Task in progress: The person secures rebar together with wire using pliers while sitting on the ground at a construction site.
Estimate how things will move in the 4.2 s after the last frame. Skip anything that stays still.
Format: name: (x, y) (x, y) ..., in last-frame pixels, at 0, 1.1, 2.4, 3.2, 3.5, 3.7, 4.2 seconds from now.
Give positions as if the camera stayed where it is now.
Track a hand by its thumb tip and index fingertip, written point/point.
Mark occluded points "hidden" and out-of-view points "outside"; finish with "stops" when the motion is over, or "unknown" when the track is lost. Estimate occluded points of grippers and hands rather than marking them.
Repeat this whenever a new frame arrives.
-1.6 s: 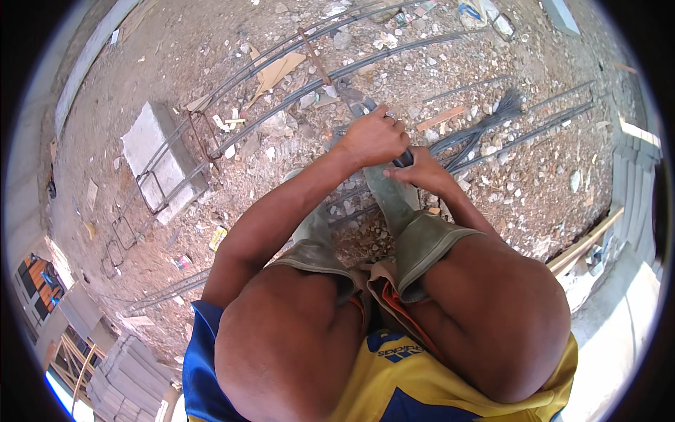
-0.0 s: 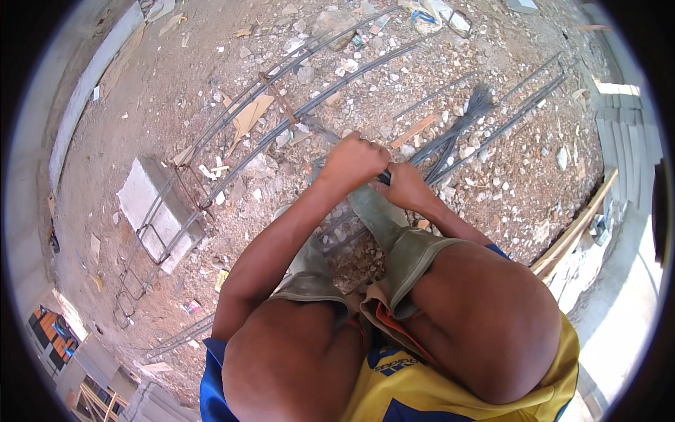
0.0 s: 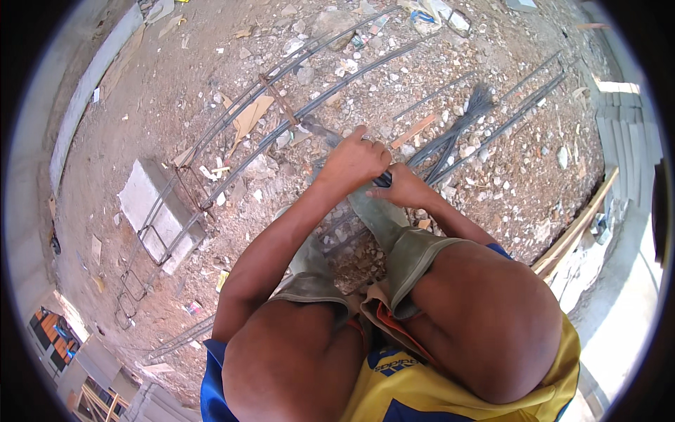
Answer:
black-handled pliers: (340, 143) (372, 175) (502, 201) (513, 215) (519, 223) stops
left hand: (370, 163)/(370, 160) (367, 166)/(373, 159) (197, 270)/(190, 260) (194, 310)/(183, 299) (246, 313)/(235, 299) (271, 321)/(263, 306) (359, 333)/(363, 309)
right hand: (375, 198)/(381, 199) (381, 188)/(380, 188) (483, 214)/(494, 202) (475, 206)/(477, 200) (460, 208)/(462, 198) (455, 194)/(455, 188) (422, 158)/(419, 156)

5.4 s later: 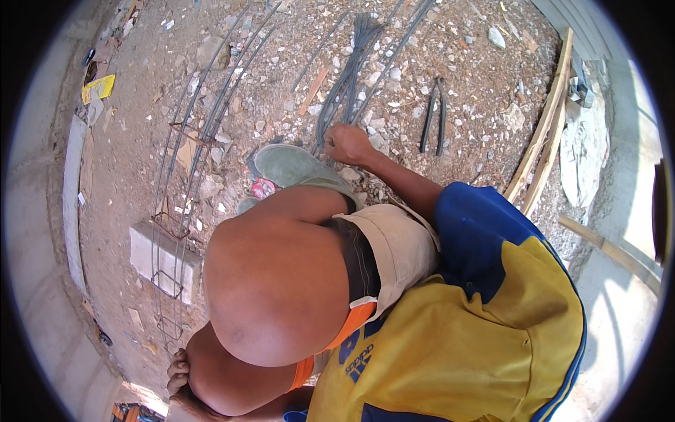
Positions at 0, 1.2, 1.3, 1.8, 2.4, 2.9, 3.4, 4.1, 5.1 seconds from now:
looped bundle of tie wire: (346, 80) (285, 108) stops
thin strand of tie wire: hidden hidden hidden hidden (30, 289) (35, 215) (41, 267) (32, 242) (29, 264)
left hand: (330, 266)/(337, 247) (192, 358)/(189, 338) (180, 380)/(175, 357) unknown
right hand: (331, 144)/(333, 142) (406, 217)/(405, 213) (424, 209)/(423, 206) (103, 225)/(77, 215) (197, 276)/(175, 234) (48, 257)/(42, 239) (97, 237)/(93, 233) (54, 231)/(55, 228) (87, 182)/(97, 176)

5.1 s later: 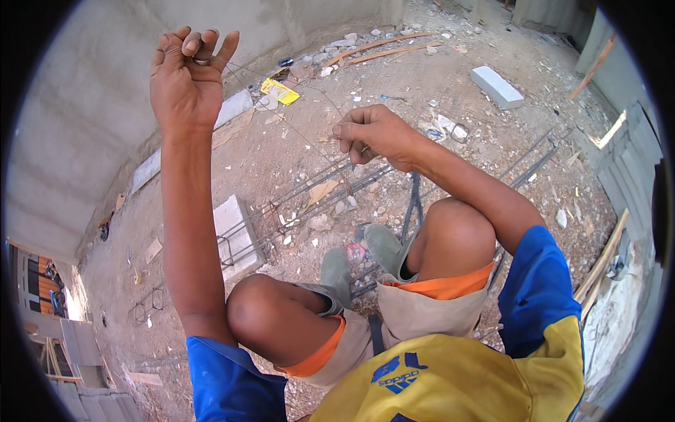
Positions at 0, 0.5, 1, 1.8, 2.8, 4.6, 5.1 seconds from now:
thin strand of tie wire: (283, 105) (277, 69) (256, 65) (251, 52) (315, 23) hidden hidden
left hand: (170, 37)/(187, 34) outside (122, 8)/(122, 7) (99, 7)/(93, 14) outside unknown
right hand: (337, 133)/(335, 138) (332, 116)/(340, 129) (336, 106)/(327, 143) (351, 114)/(344, 114) (422, 53)/(407, 50) (394, 73)/(372, 80) (389, 101)/(378, 101)

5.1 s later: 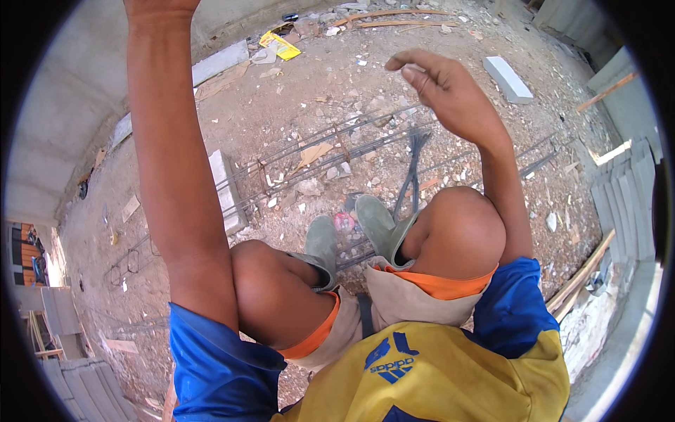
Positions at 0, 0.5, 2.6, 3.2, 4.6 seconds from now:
thin strand of tie wire: hidden (304, 71) (418, 60) (436, 169) (389, 107)
right hand: (424, 68)/(407, 66) (432, 103)/(408, 94) (434, 80)/(422, 76) (441, 169)/(442, 173) (384, 114)/(382, 116)

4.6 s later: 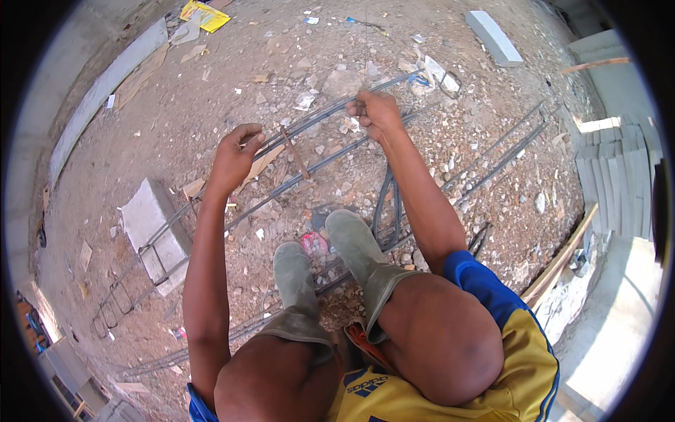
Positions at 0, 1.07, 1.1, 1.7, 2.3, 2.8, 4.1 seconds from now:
thin strand of tie wire: (366, 84) (363, 83) (366, 78) (359, 87) (358, 83) (357, 81) (344, 103)
left hand: (263, 135)/(260, 128) (305, 127)/(304, 112) (304, 127)/(304, 111) (279, 116)/(280, 113) (303, 126)/(303, 118) (298, 127)/(300, 117) (331, 115)/(335, 108)

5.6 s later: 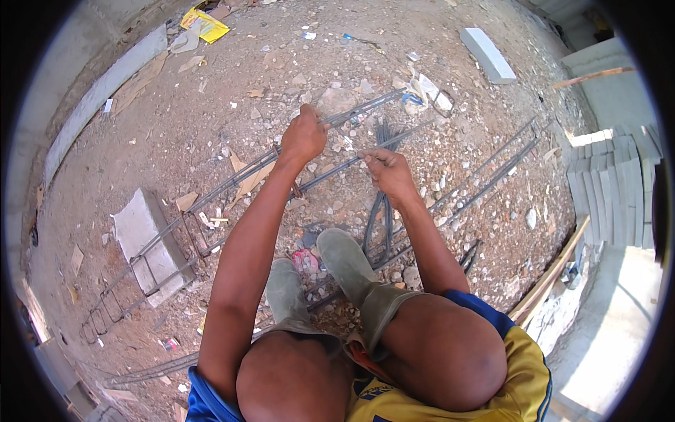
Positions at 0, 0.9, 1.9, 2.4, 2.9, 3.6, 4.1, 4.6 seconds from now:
black-handled pliers: (470, 255) (470, 255) (470, 255) (470, 255) (470, 255) (470, 255) (470, 255) (472, 273)
thin strand of tie wire: (346, 137) (344, 134) (344, 109) (335, 119) (335, 125) (328, 119) hidden hidden
left hand: (325, 125)/(312, 114) (327, 124)/(315, 108) (321, 124)/(322, 118) (325, 120)/(323, 105) (324, 121)/(325, 115) (323, 120)/(328, 116) (315, 118)/(317, 111) (328, 121)/(330, 114)
right hand: (366, 158)/(359, 156) (357, 147)/(356, 143) (354, 99)/(355, 91) (335, 131)/(336, 123) (348, 142)/(349, 143) (344, 128)/(346, 128) (465, 236)/(477, 234) (455, 277)/(469, 278)

